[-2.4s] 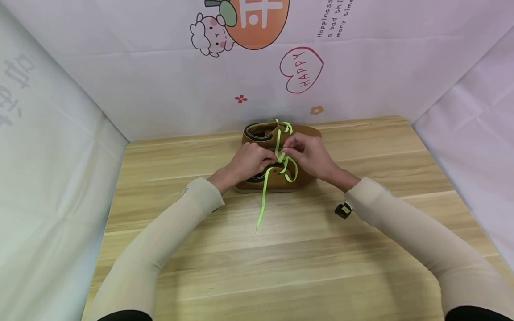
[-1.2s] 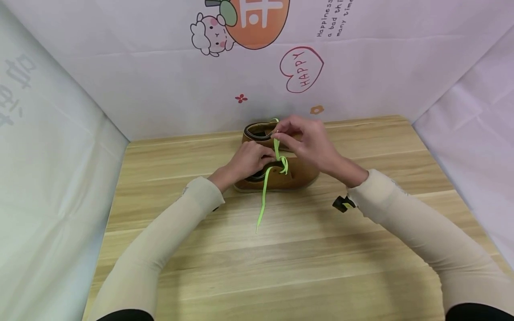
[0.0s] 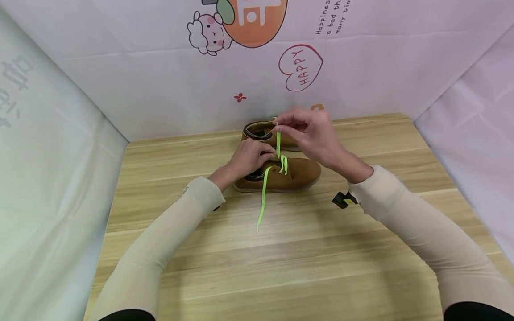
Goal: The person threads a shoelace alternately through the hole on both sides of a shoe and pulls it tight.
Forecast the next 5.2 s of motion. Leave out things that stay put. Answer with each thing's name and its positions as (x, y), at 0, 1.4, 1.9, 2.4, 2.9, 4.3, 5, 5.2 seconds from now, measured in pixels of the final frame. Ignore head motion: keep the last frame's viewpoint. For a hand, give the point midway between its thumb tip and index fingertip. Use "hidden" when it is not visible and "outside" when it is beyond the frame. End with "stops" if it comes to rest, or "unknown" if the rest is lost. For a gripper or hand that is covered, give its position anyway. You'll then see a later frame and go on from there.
left hand: (281, 155) (281, 155) (274, 163) (275, 177) (274, 177) (272, 178) (275, 175) (276, 175)
right hand: (281, 129) (293, 134) (301, 141) (295, 152) (289, 160) (282, 168) stops

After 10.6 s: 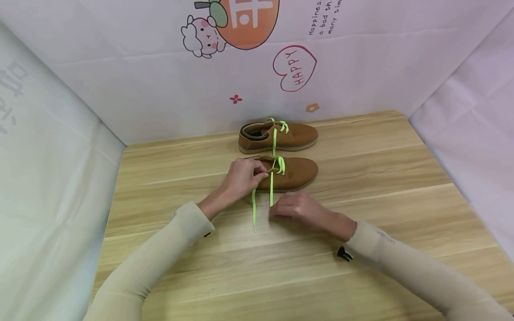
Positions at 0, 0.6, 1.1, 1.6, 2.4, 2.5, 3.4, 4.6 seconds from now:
left hand: (272, 175) (272, 175) (272, 174) (271, 168) (272, 157) stops
right hand: (278, 215) (275, 224) (280, 219) (270, 221) (259, 225) (259, 225) (258, 219) (281, 162)

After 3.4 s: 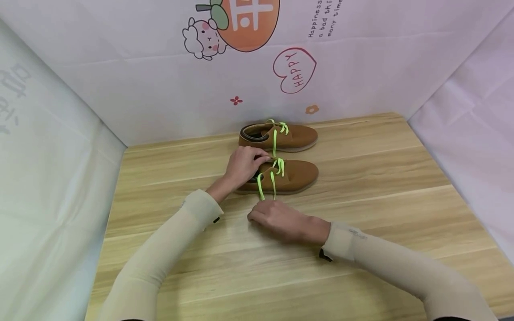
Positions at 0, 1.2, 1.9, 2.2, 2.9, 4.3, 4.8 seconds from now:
right hand: (258, 219) (280, 163) (281, 161) (281, 162) (280, 162) (275, 162) (275, 162)

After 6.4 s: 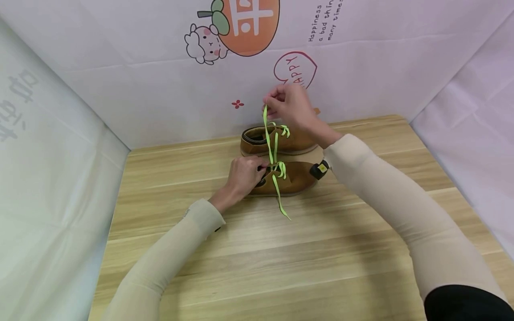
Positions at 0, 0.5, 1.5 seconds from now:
left hand: (271, 167) (271, 165) (258, 165)
right hand: (268, 103) (254, 104) (258, 144)

